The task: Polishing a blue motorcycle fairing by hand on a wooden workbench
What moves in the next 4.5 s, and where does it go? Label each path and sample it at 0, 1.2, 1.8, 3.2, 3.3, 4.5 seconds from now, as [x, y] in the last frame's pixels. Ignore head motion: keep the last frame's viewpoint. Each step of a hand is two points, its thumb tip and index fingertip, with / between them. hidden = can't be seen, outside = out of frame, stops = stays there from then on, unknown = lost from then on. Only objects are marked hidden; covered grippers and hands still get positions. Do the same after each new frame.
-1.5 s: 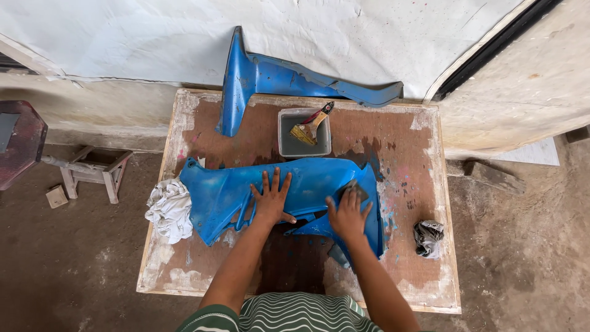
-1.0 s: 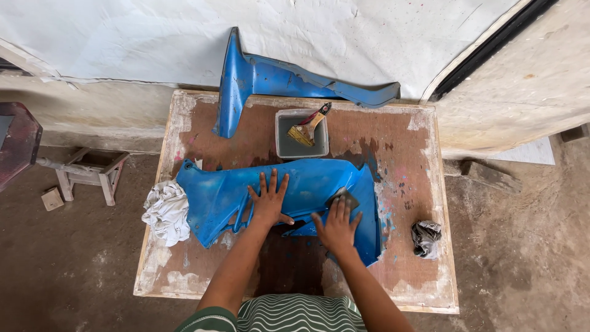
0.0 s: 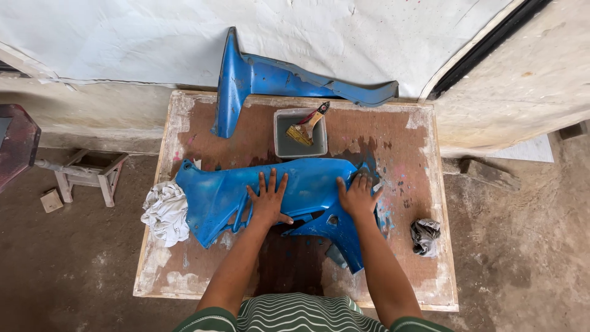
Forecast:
dark grey sandpaper piece: [362, 181] [347, 204] [344, 202] [341, 203] [341, 203] [362, 184]
right hand: [339, 177]/[358, 175] [316, 221]/[340, 204] [316, 214]/[338, 201] [310, 215]/[334, 201] [310, 215]/[333, 200] [332, 183]/[357, 179]

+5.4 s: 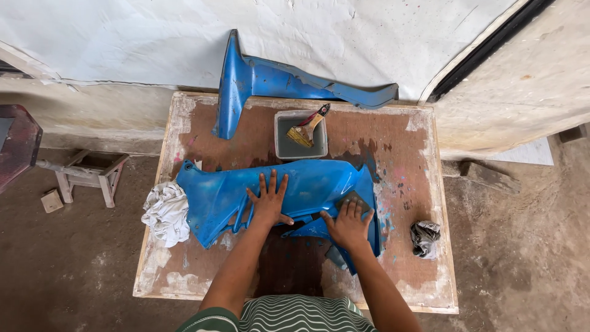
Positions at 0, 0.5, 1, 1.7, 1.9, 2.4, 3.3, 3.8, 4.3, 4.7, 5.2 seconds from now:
dark grey sandpaper piece: [353, 205] [361, 192] [366, 178] [371, 183] [367, 193] [370, 185] [361, 182] [344, 206] stops
right hand: [321, 210]/[346, 202] [334, 191]/[355, 188] [341, 171]/[363, 173] [344, 173]/[368, 176] [334, 195]/[360, 190] [341, 178]/[365, 177] [339, 179]/[359, 177] [342, 190]/[357, 182] [354, 163]/[366, 166] [343, 175]/[364, 170] [322, 174]/[348, 168]

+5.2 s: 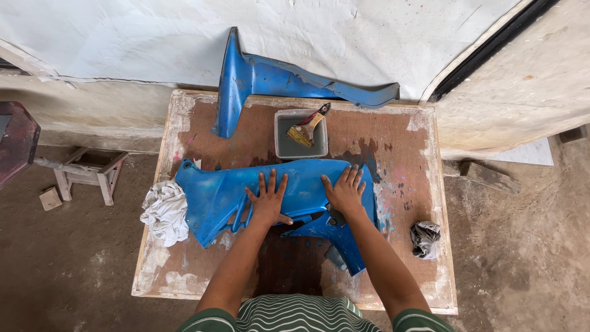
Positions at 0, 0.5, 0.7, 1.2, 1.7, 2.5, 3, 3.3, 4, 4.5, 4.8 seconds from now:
dark grey sandpaper piece: [337, 214] [337, 214] [337, 214] [360, 199] [364, 185] [364, 182] [349, 199] [365, 184] [363, 190] [353, 199] [368, 187]
right hand: [322, 174]/[349, 169] [292, 185]/[307, 169] [313, 181]/[330, 169] [333, 193]/[354, 189] [338, 186]/[359, 181] [338, 178]/[361, 177] [320, 207]/[345, 196] [337, 183]/[359, 179] [333, 187]/[359, 183] [326, 211]/[344, 197] [336, 187]/[358, 180]

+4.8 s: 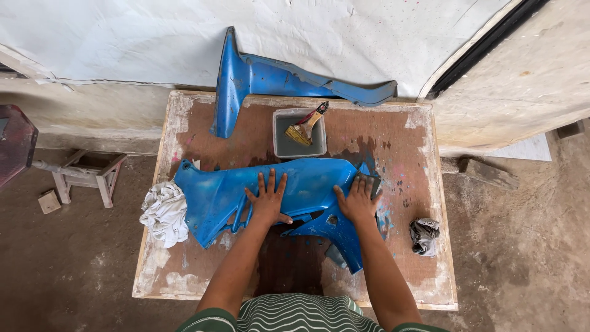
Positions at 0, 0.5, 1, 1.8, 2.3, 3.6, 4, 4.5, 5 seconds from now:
dark grey sandpaper piece: [366, 184] [365, 185] [350, 202] [357, 186] [360, 195] [363, 183] [369, 188] [358, 205] [368, 188]
right hand: [335, 185]/[357, 178] [339, 181]/[359, 177] [320, 208]/[343, 195] [326, 186]/[350, 179] [326, 198]/[350, 191] [336, 181]/[358, 176] [337, 185]/[361, 182] [325, 208]/[350, 200] [335, 186]/[360, 181]

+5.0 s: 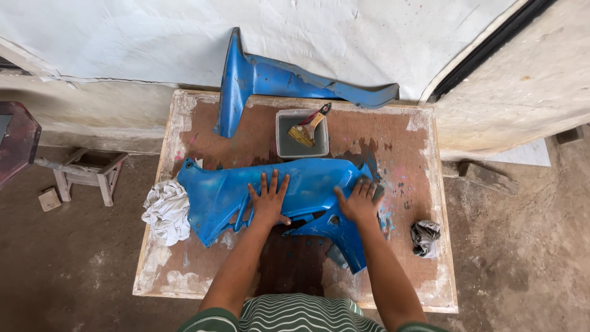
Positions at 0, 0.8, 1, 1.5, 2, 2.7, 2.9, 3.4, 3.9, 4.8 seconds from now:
dark grey sandpaper piece: [369, 188] [372, 183] [363, 205] [374, 180] [358, 205] [352, 208] [366, 188] [354, 208] [369, 176] [360, 193]
right hand: [336, 186]/[361, 182] [340, 178]/[364, 176] [330, 206]/[353, 201] [347, 167]/[369, 169] [327, 206]/[351, 200] [320, 213]/[344, 203] [340, 184]/[359, 181] [323, 213]/[345, 204] [341, 173]/[362, 172] [331, 194]/[353, 188]

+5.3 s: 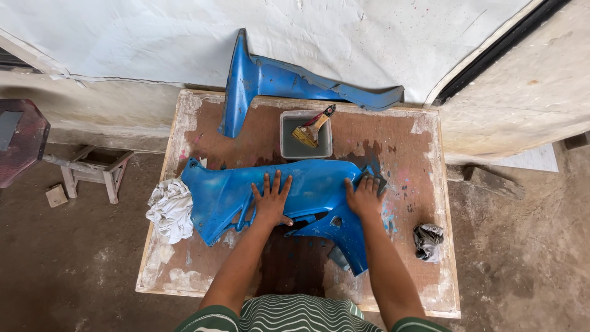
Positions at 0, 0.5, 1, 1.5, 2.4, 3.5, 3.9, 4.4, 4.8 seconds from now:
dark grey sandpaper piece: [372, 182] [348, 209] [361, 192] [374, 181] [372, 180] [332, 202] [351, 177] [363, 176] [343, 208]
right hand: [345, 178]/[366, 177] [319, 217]/[339, 205] [333, 195]/[355, 189] [347, 174]/[366, 172] [345, 171]/[367, 172] [299, 215]/[326, 198] [321, 182]/[349, 170] [336, 176]/[359, 170] [313, 224]/[337, 209]

